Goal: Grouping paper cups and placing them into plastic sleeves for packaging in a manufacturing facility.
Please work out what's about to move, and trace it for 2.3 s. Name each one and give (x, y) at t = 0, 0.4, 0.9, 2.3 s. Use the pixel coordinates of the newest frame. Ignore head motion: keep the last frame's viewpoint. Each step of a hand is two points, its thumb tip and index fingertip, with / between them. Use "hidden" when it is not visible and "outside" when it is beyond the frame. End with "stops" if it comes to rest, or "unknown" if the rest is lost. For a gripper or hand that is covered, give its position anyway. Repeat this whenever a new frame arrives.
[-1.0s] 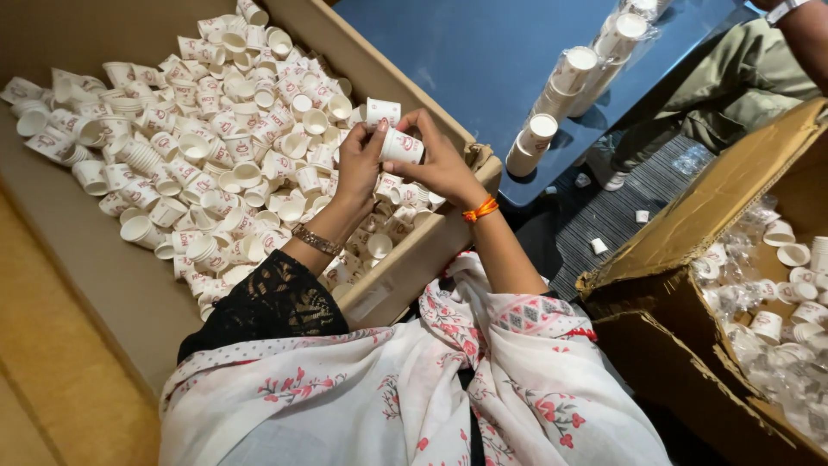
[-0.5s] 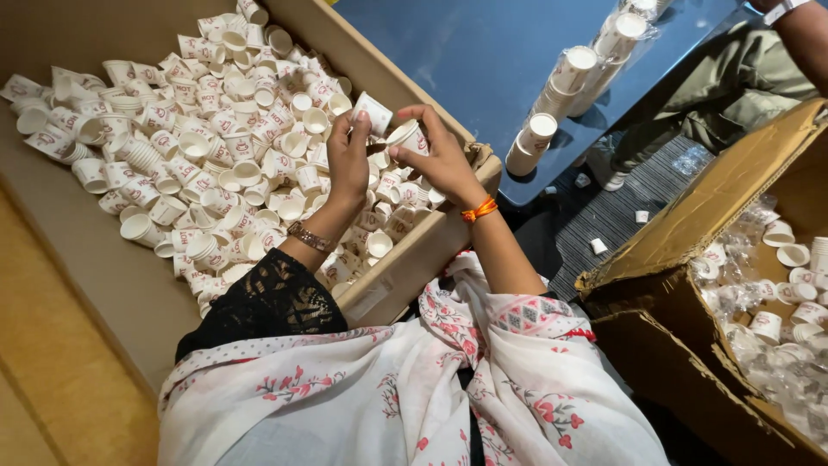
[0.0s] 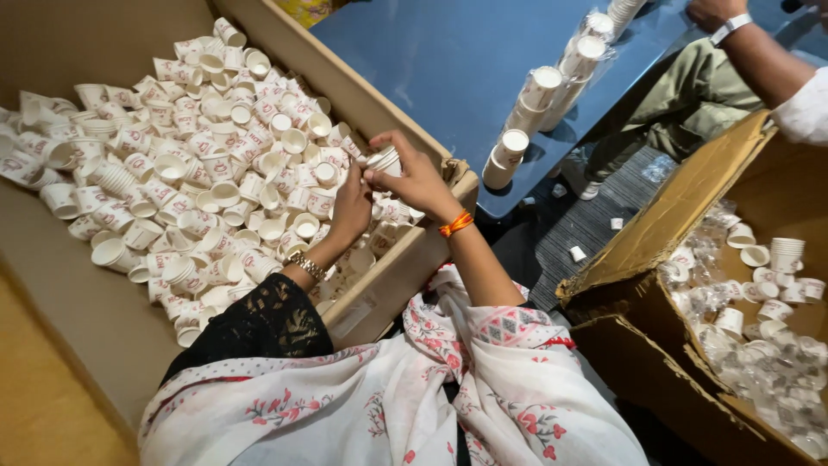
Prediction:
left hand: (376, 183)/(378, 169) (404, 241)/(407, 222) (402, 236)/(402, 226) (356, 135)/(351, 139)

